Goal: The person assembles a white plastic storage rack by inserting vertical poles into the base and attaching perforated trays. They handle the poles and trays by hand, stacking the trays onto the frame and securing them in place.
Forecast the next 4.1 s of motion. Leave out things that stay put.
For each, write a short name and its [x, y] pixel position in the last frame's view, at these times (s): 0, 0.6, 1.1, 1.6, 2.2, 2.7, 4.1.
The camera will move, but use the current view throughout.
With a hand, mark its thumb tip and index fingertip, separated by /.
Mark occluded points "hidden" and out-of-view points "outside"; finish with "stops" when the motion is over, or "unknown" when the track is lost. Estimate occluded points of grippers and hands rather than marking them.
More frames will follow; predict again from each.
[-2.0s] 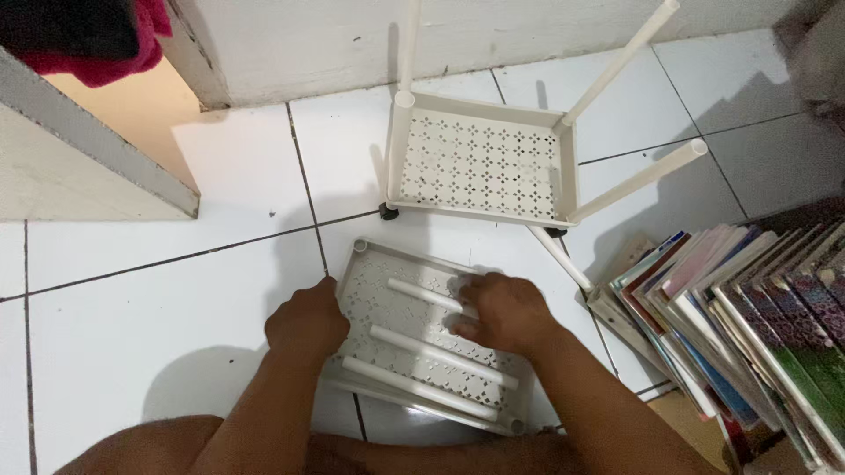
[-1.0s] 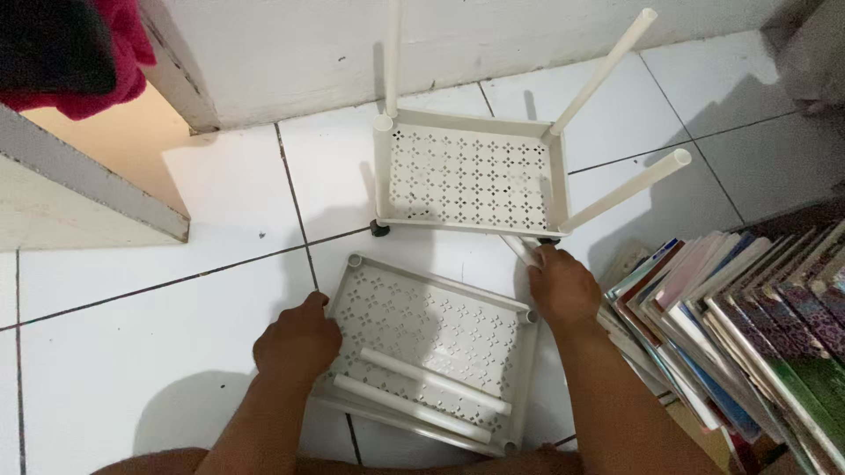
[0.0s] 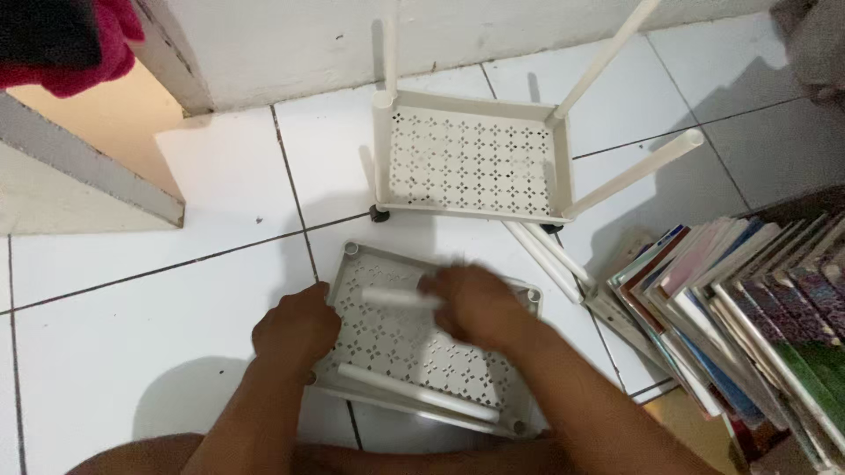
white perforated tray: [422, 340] [430, 339] [425, 337] [423, 339] [420, 341] [421, 339] [558, 174]
white plastic pole: [425, 301] [499, 253] [527, 248] stops
white plastic pole: [419, 393] [419, 393] [419, 393] [450, 279] [470, 238] [512, 267] hidden
left hand: [324, 317]/[325, 292] [327, 316]/[334, 294] [329, 316]/[331, 293] [327, 314]/[332, 285] [322, 314]/[329, 283] [325, 309]/[326, 284] [277, 157]/[284, 123]
right hand: [436, 313]/[420, 289] [516, 265]/[515, 266] [489, 259]/[494, 256] [461, 292]/[457, 280] [487, 255]/[492, 242] [517, 283]/[526, 274] [822, 135]/[768, 166]

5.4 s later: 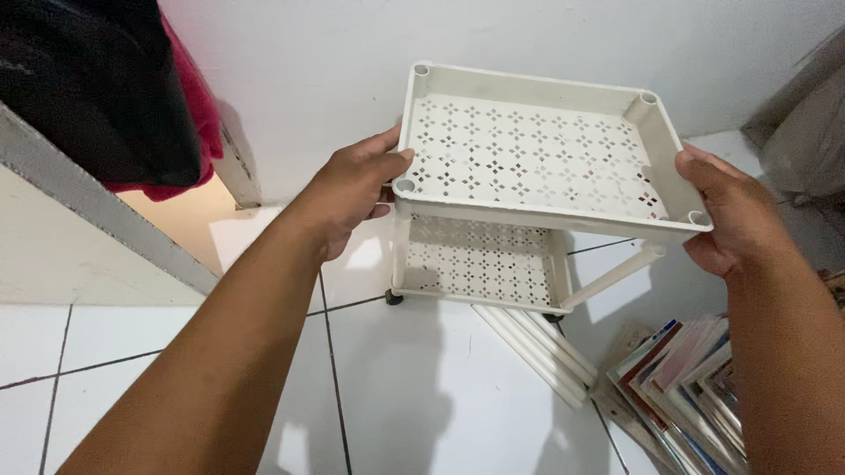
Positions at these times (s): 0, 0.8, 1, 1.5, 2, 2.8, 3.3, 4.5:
white perforated tray: [541, 152] [532, 158] [531, 158] [529, 162] [520, 176] [547, 168] [547, 176] [554, 183]
white wheeled rack base with upright poles: [481, 260] [481, 260] [481, 260] [481, 260] [481, 260] [495, 271] [502, 276] [509, 279]
left hand: [410, 154]/[410, 128] [406, 162]/[406, 144] [400, 163]/[401, 149] [398, 164]/[403, 153] [374, 163]/[388, 165] [662, 269]/[691, 254] [650, 268]/[686, 251] [637, 272]/[688, 251]
right hand: [690, 158]/[670, 154] [674, 168]/[663, 163] [672, 171]/[661, 165] [715, 167]/[653, 176] [700, 254]/[630, 240] [616, 279]/[609, 262] [619, 278]/[608, 261] [629, 281]/[610, 263]

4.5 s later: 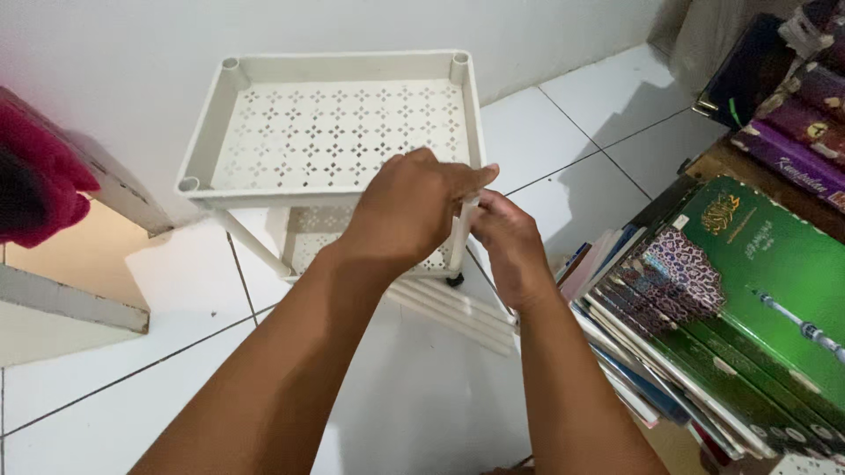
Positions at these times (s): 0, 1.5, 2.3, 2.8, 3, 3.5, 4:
white perforated tray: [341, 132] [356, 128] [340, 131] [347, 124] [345, 126] [329, 128] [265, 135]
white wheeled rack base with upright poles: [357, 237] [407, 232] [398, 230] [386, 245] [384, 245] [364, 243] [364, 243]
left hand: [453, 198]/[490, 166] [431, 76]/[469, 62] [439, 87]/[469, 53] [466, 192]/[485, 171] [467, 196]/[489, 179] [460, 199]/[478, 166] [197, 233]/[160, 196]
right hand: [476, 210]/[460, 197] [449, 103]/[455, 79] [483, 122]/[481, 107] [465, 218]/[457, 202] [463, 217]/[459, 205] [489, 220]/[481, 186] [275, 178]/[256, 158]

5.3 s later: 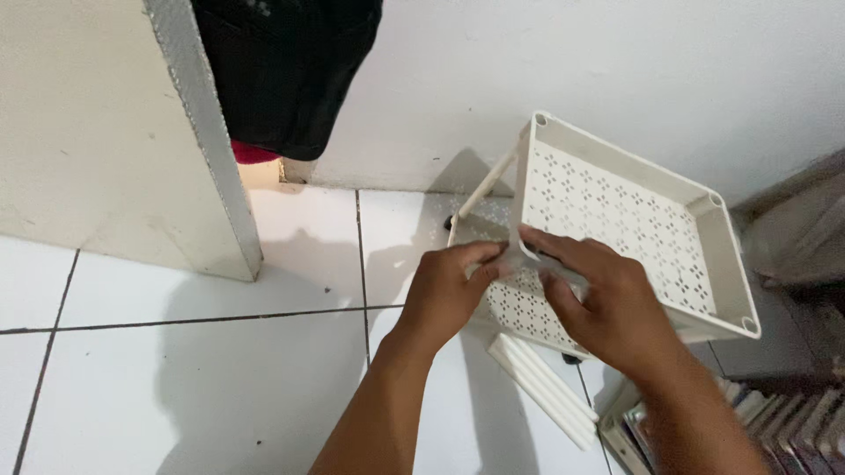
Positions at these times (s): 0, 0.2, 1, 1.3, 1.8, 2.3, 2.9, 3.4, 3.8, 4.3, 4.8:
white perforated tray: [623, 231] [637, 229] [616, 205] [616, 201] [611, 202] [611, 198] [615, 197] [630, 205] [632, 219] [657, 225] [614, 221]
white wheeled rack base with upright poles: [518, 293] [520, 298] [516, 275] [518, 267] [522, 268] [523, 270] [518, 270] [521, 295] stops
left hand: [505, 269]/[504, 250] [478, 268]/[502, 246] [515, 153]/[525, 142] [506, 155]/[527, 137] [500, 155]/[519, 130] [501, 156]/[519, 132] [499, 160]/[514, 135] [519, 153]/[484, 123] [560, 200]/[510, 175] [560, 214]/[503, 186] [535, 212]/[507, 188]
right hand: [543, 276]/[529, 229] [568, 219]/[561, 201] [541, 110]/[530, 112] [541, 108]/[530, 114] [544, 106]/[531, 122] [538, 103]/[530, 118] [535, 111]/[523, 119] [537, 113]/[527, 122] [839, 86]/[767, 178] [623, 188]/[619, 236] [761, 297]/[710, 284]

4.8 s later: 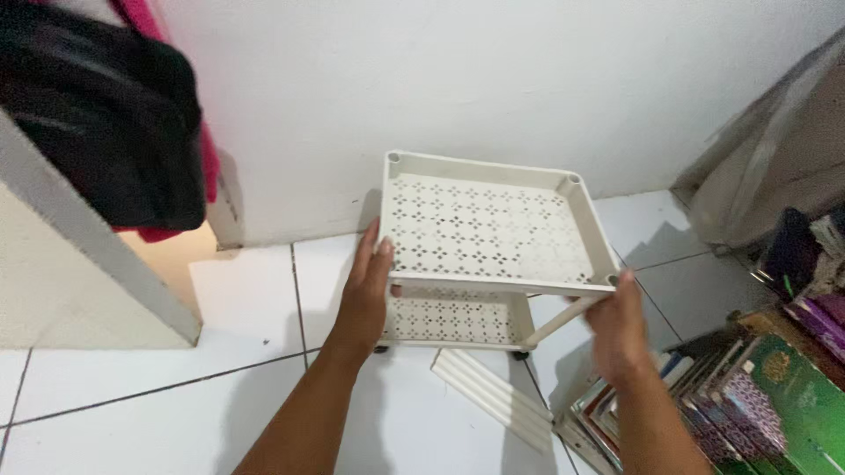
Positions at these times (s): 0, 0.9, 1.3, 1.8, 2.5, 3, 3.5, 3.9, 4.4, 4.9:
white perforated tray: [491, 227] [487, 231] [483, 232] [479, 233] [478, 261] [483, 257] [482, 241] [475, 231] [474, 239] [474, 243]
white wheeled rack base with upright poles: [456, 317] [454, 320] [452, 320] [454, 305] [449, 333] [450, 330] [456, 313] [452, 320] [448, 325] [448, 326]
left hand: [388, 241]/[379, 219] [378, 256]/[385, 252] [375, 256]/[381, 252] [367, 134]/[377, 149] [387, 148]/[391, 162] [391, 149]/[394, 158] [345, 157]/[361, 164] [350, 249]/[371, 249] [355, 256]/[375, 265] [353, 264]/[374, 269]
right hand: [630, 271]/[599, 265] [610, 280]/[578, 271] [609, 275]/[570, 276] [605, 173]/[565, 184] [584, 195]/[563, 204] [586, 191]/[566, 201] [652, 228]/[604, 229] [614, 294]/[568, 289] [601, 295]/[572, 301] [595, 298]/[571, 294]

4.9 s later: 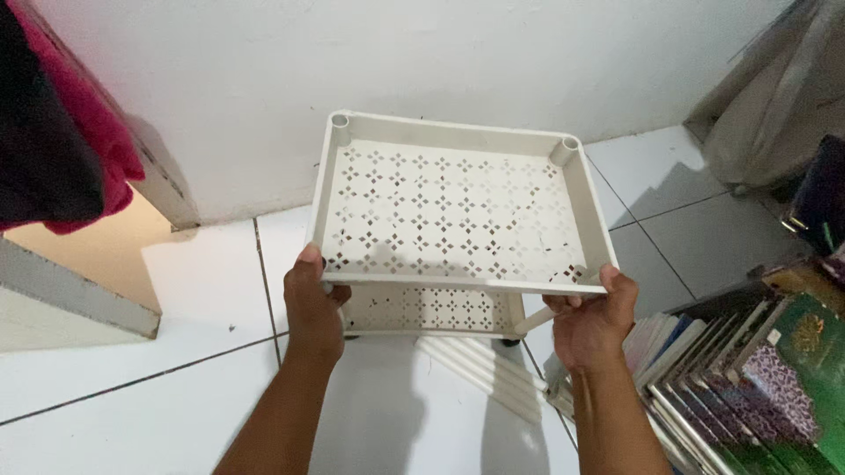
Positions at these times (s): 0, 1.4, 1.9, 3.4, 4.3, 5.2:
white perforated tray: [459, 208] [477, 233] [473, 232] [466, 207] [460, 212] [454, 220]
white wheeled rack base with upright poles: [430, 311] [443, 319] [436, 319] [436, 310] [430, 313] [413, 325]
left hand: [306, 250]/[339, 251] [346, 102]/[355, 111] [346, 101]/[355, 115] [312, 236]/[341, 242] [344, 177]/[364, 195] [406, 236]/[331, 212]
right hand: [606, 269]/[576, 263] [600, 132]/[575, 141] [612, 125]/[577, 136] [615, 282]/[581, 282] [603, 207]/[581, 233] [581, 286]/[620, 289]

